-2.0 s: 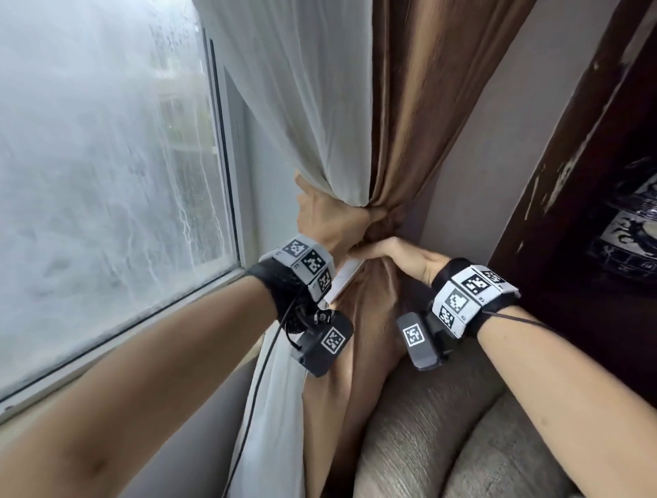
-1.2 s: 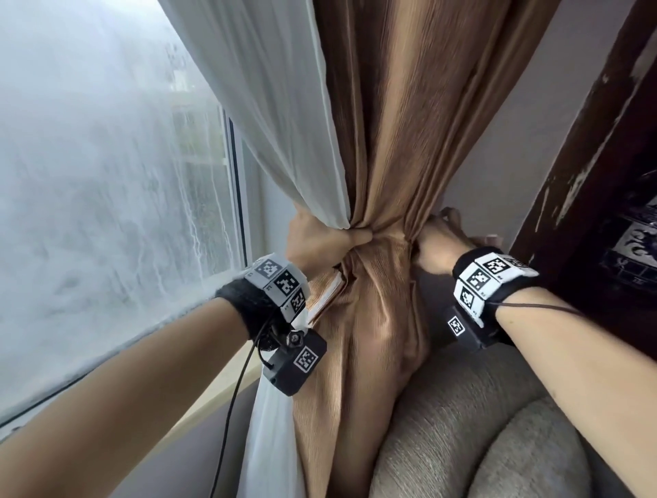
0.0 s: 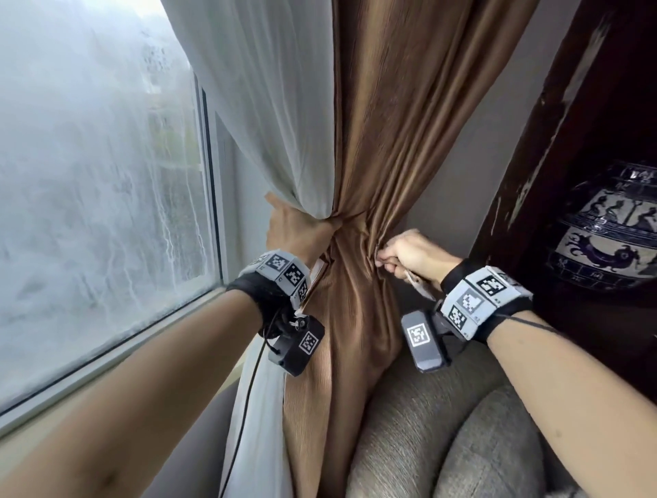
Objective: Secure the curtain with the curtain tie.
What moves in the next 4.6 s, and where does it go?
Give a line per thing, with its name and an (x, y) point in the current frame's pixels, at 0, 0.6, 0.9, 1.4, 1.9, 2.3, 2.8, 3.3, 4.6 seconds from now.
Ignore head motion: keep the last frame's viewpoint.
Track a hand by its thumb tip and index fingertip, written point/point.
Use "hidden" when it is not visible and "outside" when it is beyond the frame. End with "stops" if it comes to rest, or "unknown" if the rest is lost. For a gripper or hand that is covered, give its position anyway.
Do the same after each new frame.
brown and white curtain bundle: (347, 200) (350, 204) (349, 207) (344, 206) (344, 209) (345, 213) (348, 211) (350, 213) (349, 225)
brown curtain tie: (318, 272) (316, 281) (315, 281) (311, 281) (309, 283) (306, 285) (312, 278) (335, 273) (351, 277)
left hand: (338, 215)/(288, 197) (347, 222)/(301, 200) (346, 222)/(299, 200) (346, 221)/(290, 199) (352, 224)/(299, 203) (343, 226)/(297, 202) (345, 218)/(286, 197) (366, 231)/(317, 204) (345, 241)/(320, 241)
right hand: (380, 255)/(383, 265) (399, 247)/(393, 246) (401, 247)/(397, 244) (400, 244)/(403, 244) (410, 246)/(406, 236) (416, 256)/(405, 250) (411, 256)/(416, 256) (355, 266)/(364, 272) (361, 263)/(360, 263)

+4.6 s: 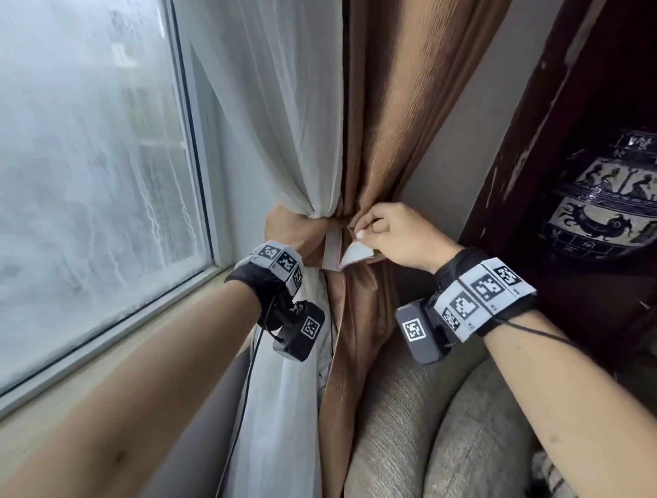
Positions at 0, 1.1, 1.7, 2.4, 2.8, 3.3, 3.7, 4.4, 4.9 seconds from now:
brown and white curtain bundle: (344, 197) (336, 195) (341, 196) (339, 196) (336, 197) (341, 199) (339, 198) (337, 209) (342, 205)
brown curtain tie: (347, 252) (338, 249) (337, 246) (333, 247) (330, 249) (335, 248) (341, 240) (341, 250) (342, 246)
left hand: (340, 214)/(313, 216) (322, 205)/(312, 205) (327, 210)/(310, 204) (331, 212)/(312, 211) (332, 216)/(319, 207) (342, 234)/(329, 223) (337, 222)/(314, 204) (341, 253)/(313, 219) (359, 234)/(319, 231)
right hand: (357, 236)/(356, 236) (335, 242)/(345, 243) (337, 231)/(351, 238) (332, 238)/(334, 237) (328, 235)/(323, 229) (333, 234)/(348, 218) (387, 241)/(382, 241) (371, 249)/(367, 253) (384, 250)/(376, 258)

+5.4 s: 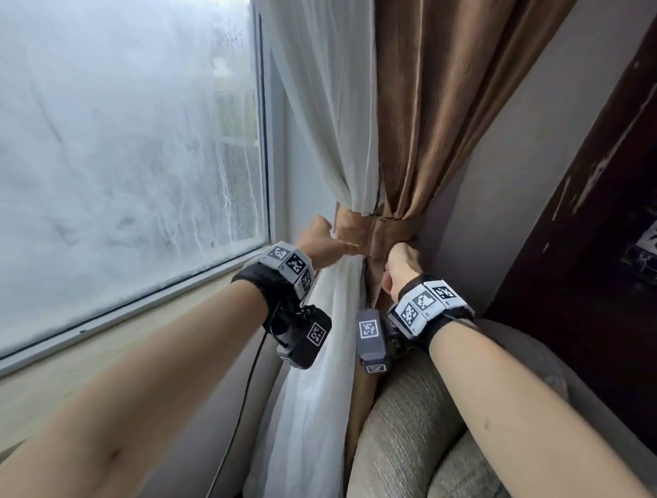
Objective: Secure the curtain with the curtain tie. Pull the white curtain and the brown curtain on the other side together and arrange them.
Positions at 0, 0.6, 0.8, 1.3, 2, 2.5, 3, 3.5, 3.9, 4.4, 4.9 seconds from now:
left hand: (361, 248)/(332, 229) outside unknown
right hand: (398, 249)/(390, 251) outside outside unknown

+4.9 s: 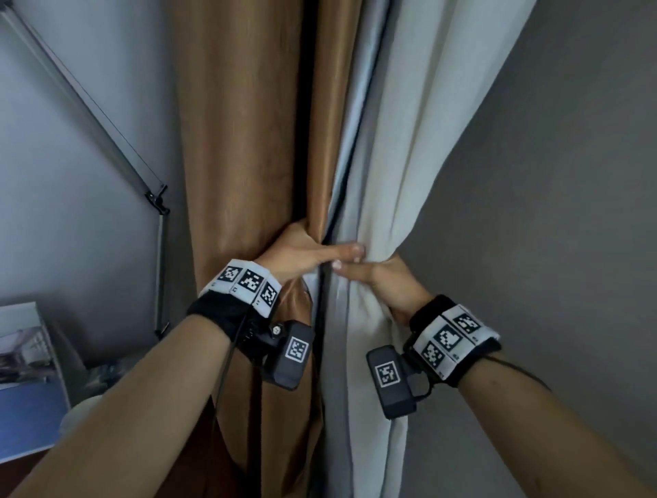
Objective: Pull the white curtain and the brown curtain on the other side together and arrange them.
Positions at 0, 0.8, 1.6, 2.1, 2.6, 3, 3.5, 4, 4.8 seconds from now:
brown curtain with silver lining: (267, 211) (244, 200) (224, 199) (256, 216) (243, 209) (242, 216) (238, 211) (264, 225) (256, 239)
white sheer curtain: (382, 231) (410, 229) (397, 225) (353, 223) (346, 230) (351, 235) (380, 235) (387, 247) (361, 238)
left hand: (353, 248)/(346, 239) (301, 227)/(295, 216) (287, 220)/(282, 215) (325, 232)/(335, 232) (282, 241)/(266, 224) (305, 207)/(289, 219) (261, 239)/(255, 257) (317, 266)/(325, 257) (322, 316)/(327, 317)
right hand: (335, 267)/(338, 244) (385, 252)/(383, 244) (366, 246)/(368, 248) (299, 268)/(303, 243) (314, 258)/(317, 253) (300, 263)/(310, 250) (334, 259)/(342, 248) (329, 296)/(326, 259) (306, 267)/(320, 252)

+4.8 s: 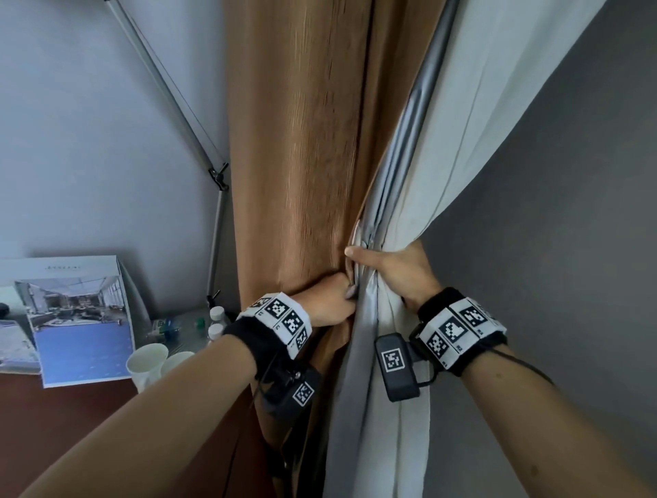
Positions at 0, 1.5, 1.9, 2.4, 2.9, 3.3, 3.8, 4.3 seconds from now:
brown curtain with silver lining: (303, 221) (317, 208) (322, 210) (317, 204) (322, 224) (319, 220) (311, 196) (321, 193)
white sheer curtain: (406, 226) (410, 222) (433, 224) (408, 222) (414, 231) (416, 224) (402, 212) (413, 207)
left hand: (357, 301)/(362, 303) (367, 265)/(378, 250) (353, 276)/(351, 281) (369, 242)/(359, 221) (370, 260)/(370, 248) (355, 263)/(335, 256) (328, 264)/(367, 247) (341, 270)/(360, 251)
right hand: (345, 249)/(361, 236) (342, 260)/(348, 233) (373, 244)/(388, 222) (345, 245)/(359, 223) (354, 255)/(357, 245) (357, 246)/(364, 241) (344, 245)/(354, 240) (358, 235)/(374, 232)

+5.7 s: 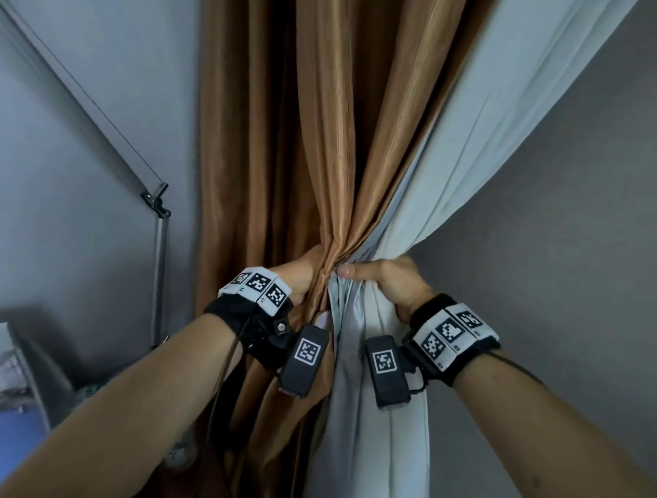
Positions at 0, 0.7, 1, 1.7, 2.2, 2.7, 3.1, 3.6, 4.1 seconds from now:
brown curtain with silver lining: (303, 221) (295, 199) (293, 203) (305, 197) (326, 211) (333, 222) (325, 222) (324, 216) (339, 221)
white sheer curtain: (402, 234) (395, 228) (398, 229) (413, 224) (402, 228) (388, 236) (387, 233) (399, 229) (397, 232)
left hand: (341, 254)/(354, 263) (370, 247)/(361, 230) (374, 246)/(355, 231) (303, 208)/(253, 189) (346, 274)/(359, 238) (357, 275)/(353, 246) (353, 292)/(343, 243) (291, 166)/(290, 189) (333, 253)/(349, 249)
right hand: (337, 275)/(345, 250) (329, 263)/(341, 233) (329, 264)/(340, 244) (346, 252)/(366, 237) (342, 248)/(357, 237) (316, 265)/(336, 245) (331, 245)/(360, 239) (335, 243)/(365, 233) (331, 247)/(356, 230)

